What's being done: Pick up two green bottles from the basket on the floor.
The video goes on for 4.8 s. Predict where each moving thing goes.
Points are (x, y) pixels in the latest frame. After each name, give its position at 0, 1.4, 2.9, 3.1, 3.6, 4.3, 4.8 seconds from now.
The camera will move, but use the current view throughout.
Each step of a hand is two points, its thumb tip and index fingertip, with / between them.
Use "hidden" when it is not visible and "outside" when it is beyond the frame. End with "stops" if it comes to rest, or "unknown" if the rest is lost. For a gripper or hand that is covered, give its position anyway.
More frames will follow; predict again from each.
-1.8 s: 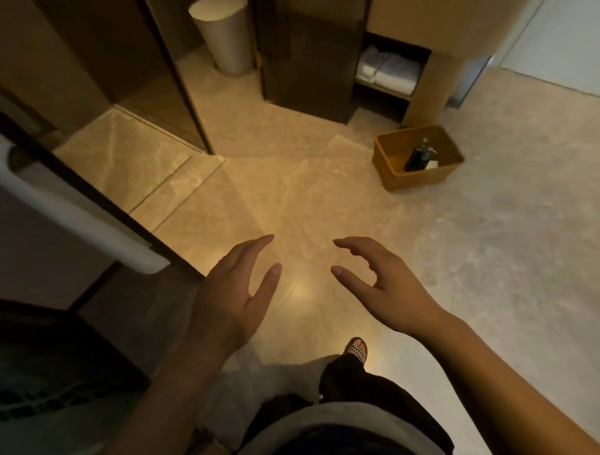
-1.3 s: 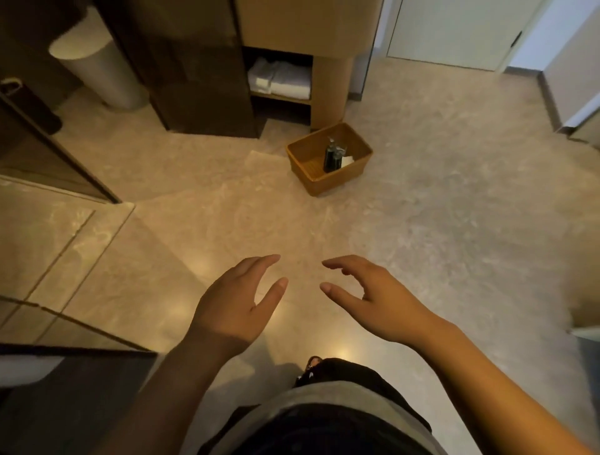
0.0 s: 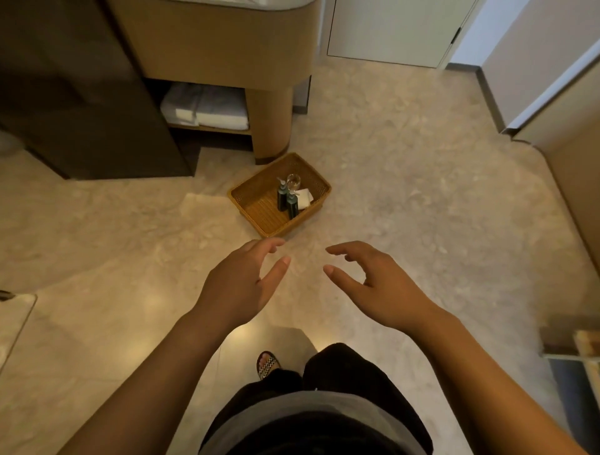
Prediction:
left hand: (287, 258)/(286, 239) (271, 77)/(271, 79) (282, 174)/(285, 170) (283, 178)/(286, 174) (281, 187)/(286, 182) stops
right hand: (327, 265)/(323, 244) (290, 81)/(292, 77) (291, 178)/(295, 174) (293, 179)/(296, 175) (292, 188)/(294, 184) (291, 194)/(293, 189) (289, 193)/(291, 187)

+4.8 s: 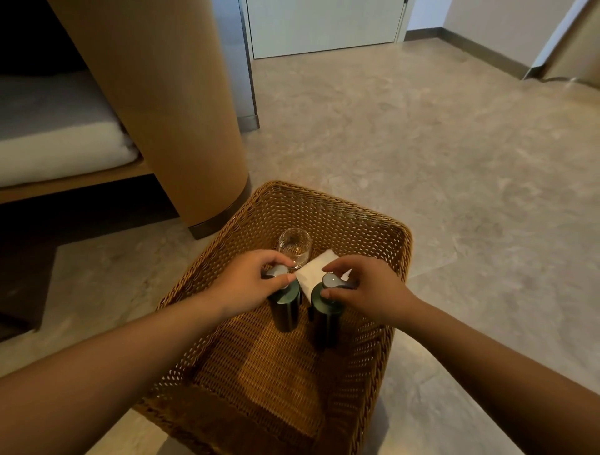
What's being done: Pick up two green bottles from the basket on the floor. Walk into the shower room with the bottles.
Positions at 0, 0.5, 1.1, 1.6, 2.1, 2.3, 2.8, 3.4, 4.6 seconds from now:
green shampoo pump bottle: (285, 302) (283, 304) (234, 319) hidden hidden hidden hidden hidden hidden
green body cleanser pump bottle: (327, 316) (325, 316) (374, 309) hidden hidden hidden hidden hidden hidden
left hand: (294, 275)/(297, 262) (290, 282)/(296, 271) (200, 179)/(216, 97) unknown
right hand: (321, 292)/(319, 267) (321, 294)/(319, 279) (395, 205)/(388, 159) unknown

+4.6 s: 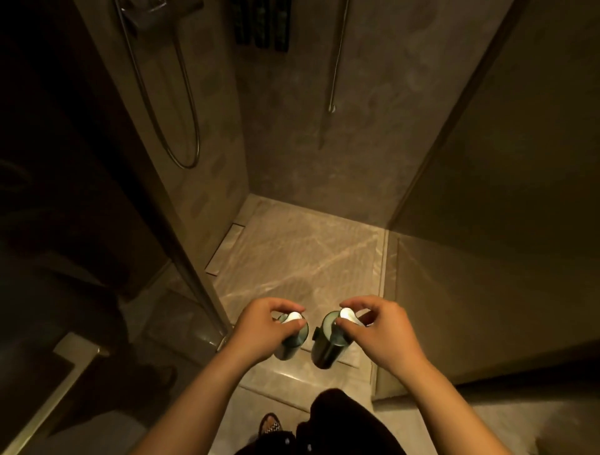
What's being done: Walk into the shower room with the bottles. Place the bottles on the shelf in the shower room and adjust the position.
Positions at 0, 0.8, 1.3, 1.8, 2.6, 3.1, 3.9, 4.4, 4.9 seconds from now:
green shampoo pump bottle: (292, 338) (285, 197) (299, 149) (267, 106) (249, 76) (248, 50) outside outside outside
green body cleanser pump bottle: (331, 341) (314, 189) (318, 147) (286, 101) (257, 69) (253, 44) outside outside outside
left hand: (305, 321)/(306, 310) (290, 191)/(290, 183) (301, 140)/(300, 132) (270, 102)/(270, 95) (238, 67)/(233, 61) (225, 32)/(219, 26) outside outside outside
right hand: (339, 319)/(338, 305) (316, 186)/(313, 179) (317, 143)/(314, 138) (285, 100)/(282, 95) (246, 66)/(243, 61) (230, 33)/(229, 27) outside outside outside

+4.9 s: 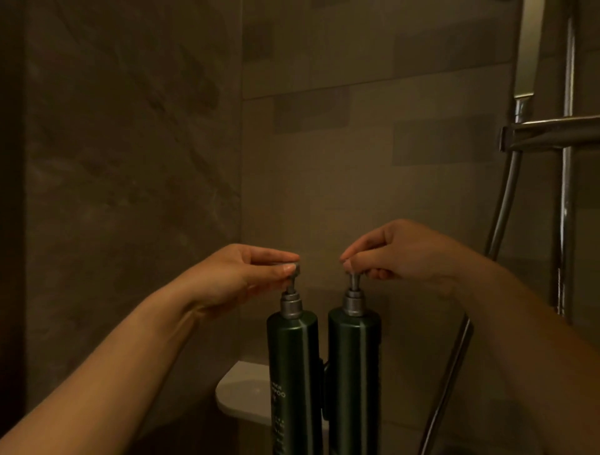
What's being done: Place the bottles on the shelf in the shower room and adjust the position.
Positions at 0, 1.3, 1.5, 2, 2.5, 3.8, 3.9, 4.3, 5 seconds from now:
green shampoo pump bottle: (294, 375) (295, 343) (295, 342) (288, 332) (288, 330) (286, 336) (287, 337) (286, 337) (280, 333)
green body cleanser pump bottle: (354, 373) (344, 342) (343, 340) (333, 330) (331, 329) (327, 334) (326, 335) (324, 335) (317, 331)
left hand: (293, 272)/(305, 259) (296, 255)/(299, 242) (297, 253)/(300, 240) (291, 248)/(293, 238) (291, 269)/(285, 236) (292, 322)/(269, 279) (294, 334)/(267, 286) (292, 357)/(266, 313) (284, 361)/(263, 323)
right hand: (341, 267)/(340, 268) (344, 265)/(335, 249) (339, 262)/(334, 248) (324, 250)/(327, 241) (325, 267)/(331, 242) (319, 321)/(335, 275) (319, 327)/(338, 275) (315, 359)/(334, 315) (304, 354)/(322, 316)

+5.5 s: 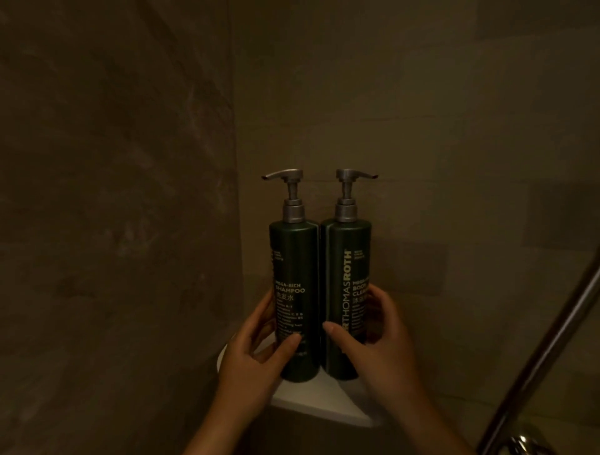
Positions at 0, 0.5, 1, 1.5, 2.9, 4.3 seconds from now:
green shampoo pump bottle: (295, 293) (289, 287) (289, 285) (290, 283) stops
green body cleanser pump bottle: (346, 291) (338, 293) (337, 290) (334, 287) (339, 284) (341, 285)
left hand: (298, 342)/(275, 290) (301, 345)/(271, 285) (300, 339)/(268, 287) (302, 332)/(272, 281) (298, 316)/(275, 272) (297, 320)/(275, 273)
right hand: (325, 328)/(357, 281) (322, 338)/(357, 287) (320, 337)/(355, 288) (317, 340)/(349, 290) (326, 327)/(349, 289) (325, 325)/(354, 284)

